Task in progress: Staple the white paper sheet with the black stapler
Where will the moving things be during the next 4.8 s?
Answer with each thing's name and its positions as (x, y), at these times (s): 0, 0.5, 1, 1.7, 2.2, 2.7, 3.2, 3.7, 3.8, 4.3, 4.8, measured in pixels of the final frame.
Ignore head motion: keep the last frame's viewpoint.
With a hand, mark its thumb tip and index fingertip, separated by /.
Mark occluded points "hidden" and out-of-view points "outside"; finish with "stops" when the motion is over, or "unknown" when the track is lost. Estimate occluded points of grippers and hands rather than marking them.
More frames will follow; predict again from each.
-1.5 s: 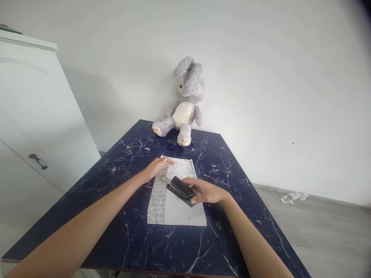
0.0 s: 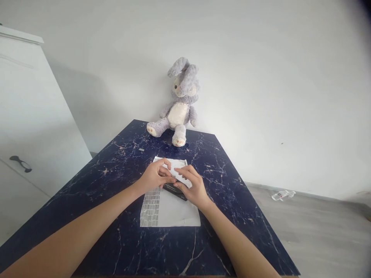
small silver staple strip: hidden (188, 169) (207, 166) hidden hidden (207, 162) stops
left hand: (175, 180)/(168, 171) (166, 167)/(163, 167) (147, 156)/(146, 150) (146, 157)/(145, 152) (146, 158)/(145, 154) (146, 157)/(144, 150) (146, 158)/(142, 153) stops
right hand: (175, 184)/(174, 172) (193, 173)/(190, 172) (210, 171)/(206, 169) (205, 169)/(200, 164) (205, 170)/(199, 165) (205, 170)/(199, 167) (205, 170)/(200, 168) (204, 172)/(201, 172) (204, 172)/(201, 173) (187, 176)/(179, 170) (181, 181)/(171, 176)

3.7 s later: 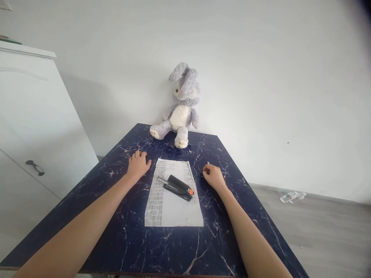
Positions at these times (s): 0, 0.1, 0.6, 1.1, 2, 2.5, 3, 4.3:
black stapler: (179, 188) (179, 188) (179, 188) (179, 188) (185, 196) (226, 212) (223, 212) (223, 212)
white paper sheet: (174, 193) (174, 193) (174, 193) (174, 193) (182, 202) (220, 215) (217, 214) (186, 215)
left hand: (149, 160)/(146, 155) (149, 160)/(146, 156) (149, 160)/(146, 155) (150, 160)/(146, 155) (149, 159)/(145, 155) (149, 158)/(145, 155) (144, 158)/(143, 155) (140, 159)/(142, 154)
right hand: (207, 173)/(203, 173) (206, 173)/(203, 173) (189, 176)/(182, 171) (184, 181)/(174, 177) (190, 207)/(176, 200) (235, 206)/(225, 186) (213, 189)/(208, 182) (181, 189)/(176, 183)

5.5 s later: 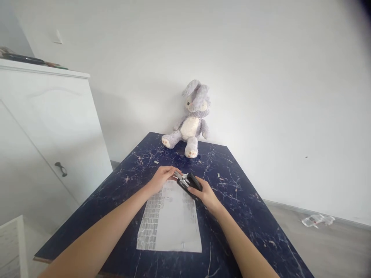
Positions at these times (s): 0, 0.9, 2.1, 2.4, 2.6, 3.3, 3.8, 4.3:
black stapler: (190, 185) (188, 188) (188, 188) (188, 186) (183, 188) (191, 189) stops
small silver staple strip: (157, 162) (157, 162) (159, 162) (160, 161) (162, 162) (172, 179) hidden hidden
left hand: (177, 169)/(182, 174) (180, 178)/(180, 174) (156, 166)/(161, 165) (161, 160)/(162, 158) (165, 163)/(165, 158) (176, 184)/(179, 181) (177, 185)/(180, 182) (177, 187)/(180, 184)
right hand: (189, 187)/(188, 183) (193, 183)/(185, 177) (190, 197)/(187, 192) (188, 195)/(184, 187) (185, 195)/(183, 191) (192, 194)/(189, 191) stops

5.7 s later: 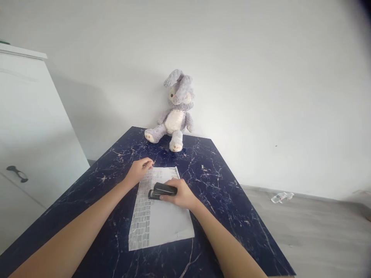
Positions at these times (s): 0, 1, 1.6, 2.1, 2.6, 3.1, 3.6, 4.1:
black stapler: (163, 192) (179, 193) (204, 184) (204, 183) (198, 188) (197, 193) stops
white paper sheet: (161, 207) (167, 207) (169, 208) stops
left hand: (153, 163)/(154, 166) (159, 175)/(164, 171) (175, 198)/(179, 182) (173, 198)/(184, 194) (166, 196)/(187, 198) (179, 209)/(194, 205) stops
right hand: (161, 199)/(164, 195) (179, 196)/(181, 194) (205, 187)/(200, 183) (206, 186)/(201, 183) (198, 193)/(195, 190) (196, 199)/(191, 194) (190, 183)/(191, 189) (190, 185)/(190, 191)

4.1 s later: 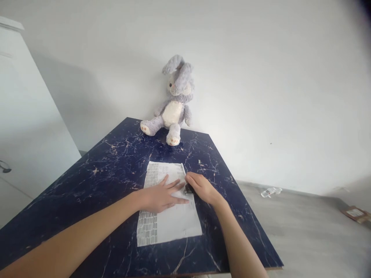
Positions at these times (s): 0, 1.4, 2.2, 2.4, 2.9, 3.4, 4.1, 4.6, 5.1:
black stapler: (191, 187) (177, 174) (178, 172) (188, 171) (204, 196) (210, 201) (210, 201) (210, 201) (200, 190)
small silver staple strip: hidden hidden hidden hidden (158, 160) (155, 163) hidden hidden (122, 150)
left hand: (175, 204)/(190, 202) (163, 161)/(166, 163) (161, 161)/(162, 160) (157, 158)/(158, 156) (160, 160)/(161, 156) (160, 162)/(161, 160) (146, 154)/(148, 155) (125, 151)/(127, 149) (121, 145)/(125, 145)
right hand: (187, 180)/(187, 185) (188, 169)/(178, 170) (183, 180)/(171, 174) (192, 177)/(190, 171) (216, 194)/(213, 189) (200, 164)/(197, 163) (148, 160)/(145, 157) (198, 171)/(197, 170) (195, 193)/(192, 188)

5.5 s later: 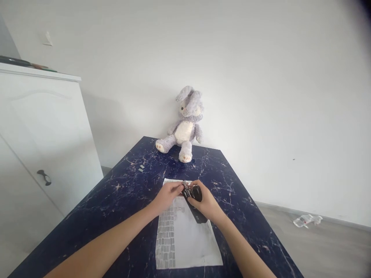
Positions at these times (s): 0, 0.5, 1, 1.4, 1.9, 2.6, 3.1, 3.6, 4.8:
black stapler: (195, 202) (191, 208) (197, 207) (200, 207) (195, 206) (193, 207) (194, 208) stops
left hand: (185, 186)/(189, 185) (189, 200)/(187, 194) (176, 184)/(176, 187) (143, 174)/(142, 173) (176, 179)/(176, 180) (182, 193)/(188, 191) (185, 205)/(186, 201) (183, 196)/(183, 194) (185, 202)/(184, 196)
right hand: (191, 199)/(192, 190) (189, 209)/(186, 197) (192, 204)/(192, 201) (196, 202)/(195, 200) (193, 206)/(192, 205) (192, 211)/(197, 209) (192, 210)/(196, 209) (207, 221)/(196, 200) (197, 222)/(194, 210)

